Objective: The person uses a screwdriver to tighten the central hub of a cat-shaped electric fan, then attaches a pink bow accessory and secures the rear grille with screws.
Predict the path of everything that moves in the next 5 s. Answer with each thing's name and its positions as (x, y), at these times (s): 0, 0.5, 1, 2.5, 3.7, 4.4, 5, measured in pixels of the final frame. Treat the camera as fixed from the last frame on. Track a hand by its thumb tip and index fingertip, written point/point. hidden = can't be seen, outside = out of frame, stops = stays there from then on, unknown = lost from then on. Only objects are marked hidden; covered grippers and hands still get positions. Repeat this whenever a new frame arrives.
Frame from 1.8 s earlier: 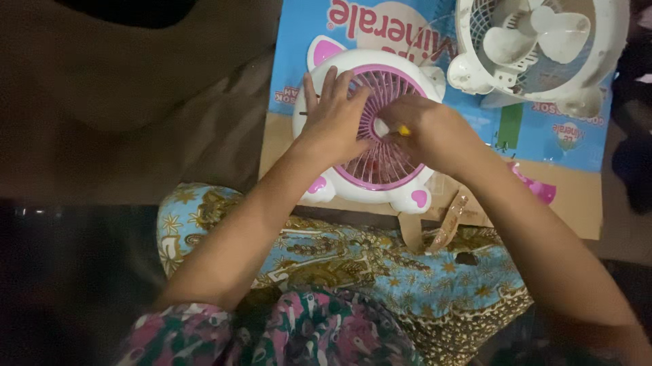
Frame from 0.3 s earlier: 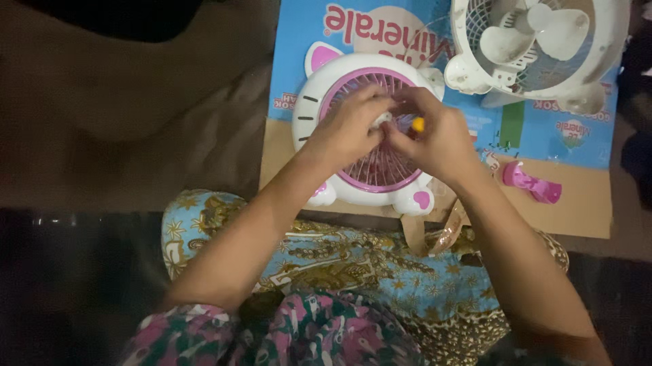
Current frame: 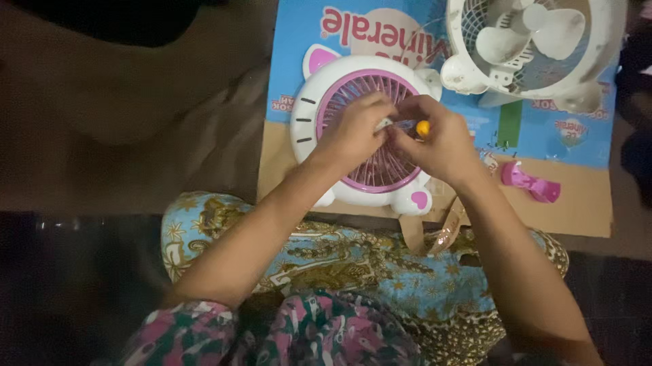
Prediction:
round white hub cap: (384, 124) (388, 107) (394, 115) (405, 113) (384, 130) (375, 126) (384, 128)
yellow-handled screwdriver: (423, 129) (441, 132) (463, 129) (444, 128) (410, 135) (386, 125) (421, 147)
left hand: (386, 132)/(395, 114) (395, 116)/(393, 98) (400, 108)/(403, 104) (405, 116)/(401, 101) (368, 127)/(364, 108) (358, 134)/(358, 110) (355, 133)/(364, 106)
right hand: (394, 134)/(402, 106) (407, 126)/(416, 99) (431, 115)/(428, 106) (411, 117)/(411, 110) (386, 146)/(386, 114) (365, 142)/(393, 127) (385, 161)/(400, 137)

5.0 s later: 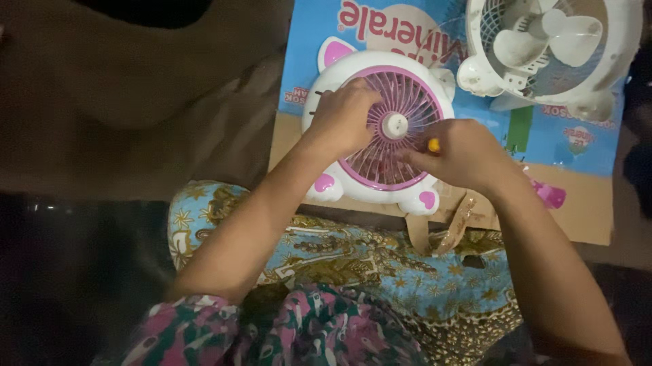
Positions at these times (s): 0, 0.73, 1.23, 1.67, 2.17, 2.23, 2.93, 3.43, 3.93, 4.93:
pink and white cat-face front grille: (388, 127) (392, 128) (396, 127) (392, 127) (393, 128) (391, 128) (407, 143) (400, 135) (483, 136) (648, 182)
white fan body with rear grille: (550, 43) (550, 43) (550, 43) (550, 43) (550, 43) (550, 43) (550, 43) (550, 43) (550, 43) (544, 16)
round white hub cap: (395, 125) (395, 125) (395, 125) (395, 125) (395, 125) (395, 125) (406, 134) (396, 121) (464, 121) (644, 175)
yellow-handled screwdriver: (434, 145) (450, 136) (456, 145) (445, 142) (457, 143) (455, 139) (480, 170) (522, 178) (581, 188) outside
left hand: (367, 129)/(377, 102) (375, 130)/(381, 104) (379, 130)/(383, 104) (379, 131)/(382, 105) (379, 131)/(381, 105) (379, 131)/(381, 105) (361, 100)/(330, 88) (347, 62)/(333, 80) (409, 28)/(412, 38) outside
right hand: (397, 158)/(412, 135) (415, 141)/(421, 128) (417, 145)/(426, 156) (415, 144)/(417, 136) (421, 142)/(425, 148) (427, 139)/(420, 129) (462, 163)/(459, 170) (474, 153)/(454, 157) (576, 168)/(560, 151) outside

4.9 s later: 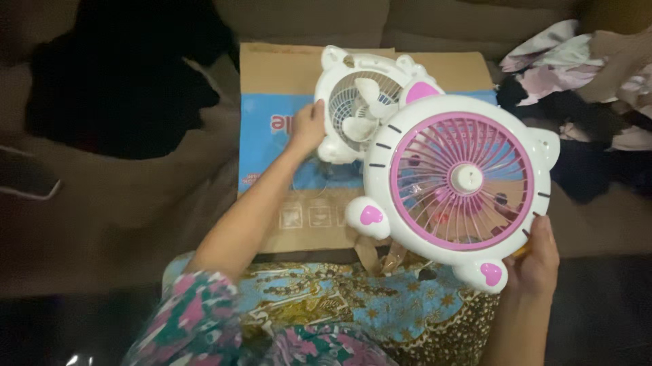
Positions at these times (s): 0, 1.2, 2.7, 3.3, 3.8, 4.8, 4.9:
pink and white cat-face front grille: (461, 181) (325, 198) (325, 193) (324, 192) (327, 190) (274, 159) (276, 159)
white fan body with rear grille: (367, 107) (334, 200) (329, 195) (328, 194) (330, 192) (278, 164) (279, 164)
round white hub cap: (468, 178) (324, 191) (328, 187) (326, 186) (329, 185) (276, 154) (277, 154)
yellow-handled screwdriver: (521, 251) (410, 202) (397, 199) (394, 199) (404, 203) (409, 201) (435, 194)
pink plastic bow: (464, 216) (464, 216) (464, 216) (464, 216) (464, 216) (464, 216) (419, 193)
left hand: (321, 100)/(322, 111) (258, 190)/(255, 174) (266, 182)/(258, 164) (268, 183)/(257, 163) (268, 183)/(265, 189) (256, 112)/(254, 118) (258, 110)/(248, 108)
right hand: (546, 219)/(519, 206) (390, 187)/(382, 195) (378, 189)/(391, 180) (375, 187)/(385, 182) (385, 189)/(384, 197) (384, 194)/(380, 196) (415, 194)/(425, 189)

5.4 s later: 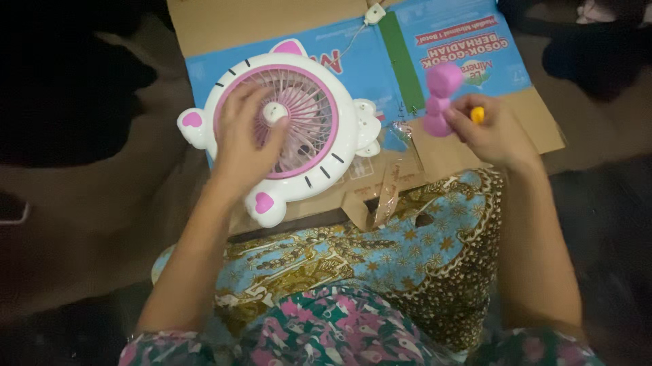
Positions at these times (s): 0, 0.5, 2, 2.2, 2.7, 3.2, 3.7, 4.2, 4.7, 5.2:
pink and white cat-face front grille: (277, 121) (275, 112) (278, 108) (278, 109) (273, 111) (276, 115) (275, 115) (273, 118) (269, 119) (268, 119)
yellow-handled screwdriver: (478, 115) (414, 132) (404, 88) (400, 86) (394, 88) (391, 97) (393, 99) (392, 102) (393, 103) (399, 102)
pink plastic bow: (441, 101) (380, 114) (391, 117) (385, 118) (377, 113) (375, 118) (374, 121) (369, 124) stops
left hand: (286, 124)/(270, 89) (380, 157)/(364, 74) (383, 147)/(373, 122) (382, 159)/(373, 121) (371, 153)/(370, 131) (367, 152)/(367, 130) (368, 162)/(359, 134) (371, 159)/(357, 137) (369, 155)/(360, 134) (373, 157)/(368, 135)
right hand: (451, 116)/(455, 119) (392, 113)/(385, 112) (377, 78)/(380, 80) (373, 74)/(377, 78) (376, 72)/(374, 87) (374, 82)/(376, 94) (374, 84)/(378, 95) (373, 90)/(376, 99) stops

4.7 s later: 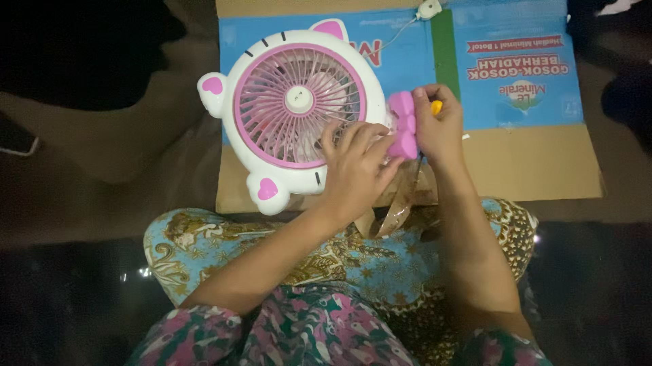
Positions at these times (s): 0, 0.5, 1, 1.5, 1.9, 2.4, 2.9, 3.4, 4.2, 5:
yellow-handled screwdriver: (436, 108) (443, 108) (454, 104) (450, 129) (437, 134) (432, 135) (433, 136) (427, 139) (418, 124) (420, 116)
pink plastic bow: (403, 125) (408, 128) (407, 114) (390, 109) (395, 111) (392, 116) (392, 120) (388, 126) (391, 126) (397, 115)
left hand: (399, 162)/(394, 137) (402, 165)/(402, 140) (410, 155)/(408, 120) (372, 93)/(377, 68) (403, 87)/(405, 74) (406, 94)/(401, 83) (400, 95)/(393, 88) (393, 108)/(384, 99) (391, 98)/(389, 71) (241, 49)/(239, 59)
right hand: (418, 90)/(415, 98) (418, 95)/(418, 100) (429, 89)/(427, 93) (413, 124)/(405, 107) (407, 132)/(406, 125) (401, 136)/(400, 133) (401, 149)/(400, 137) (398, 146)/(404, 142) (385, 122)/(388, 127) (393, 107)/(394, 124)

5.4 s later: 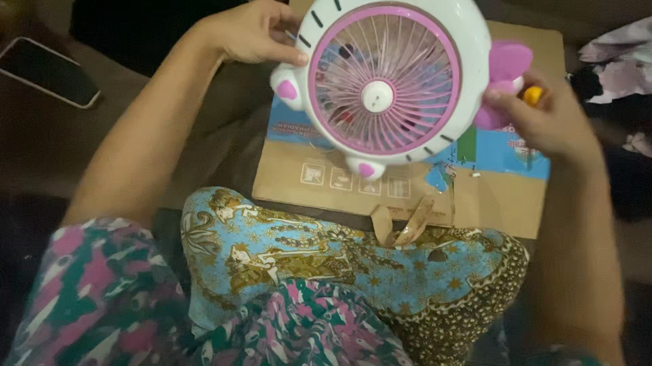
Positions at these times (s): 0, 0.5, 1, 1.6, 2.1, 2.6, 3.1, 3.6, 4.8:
pink and white cat-face front grille: (383, 79) (363, 128) (345, 152) (350, 150) (347, 150) (355, 150) (350, 148) (354, 147) (363, 147)
white fan body with rear grille: (383, 81) (367, 89) (349, 122) (357, 119) (357, 121) (362, 121) (357, 118) (361, 117) (372, 118)
yellow-handled screwdriver: (533, 98) (459, 163) hidden hidden (446, 193) (478, 170) (467, 184) (492, 183) (492, 183)
pink plastic bow: (503, 85) (437, 143) (386, 191) (387, 188) (392, 182) (392, 182) (392, 182) (392, 182) (423, 188)
left hand: (302, 61)/(313, 35) (295, 117)/(300, 86) (285, 110)/(292, 106) (304, 147)/(316, 157) (312, 156)/(321, 163) (315, 155)/(324, 161) (311, 151)/(320, 157) stops
right hand: (489, 94)/(490, 89) (444, 148)/(448, 125) (401, 191)/(401, 169) (403, 188)/(406, 170) (429, 191)/(444, 169) (469, 163)/(475, 162) (454, 182)/(463, 181) (395, 200)/(422, 173) (395, 187)/(425, 172)

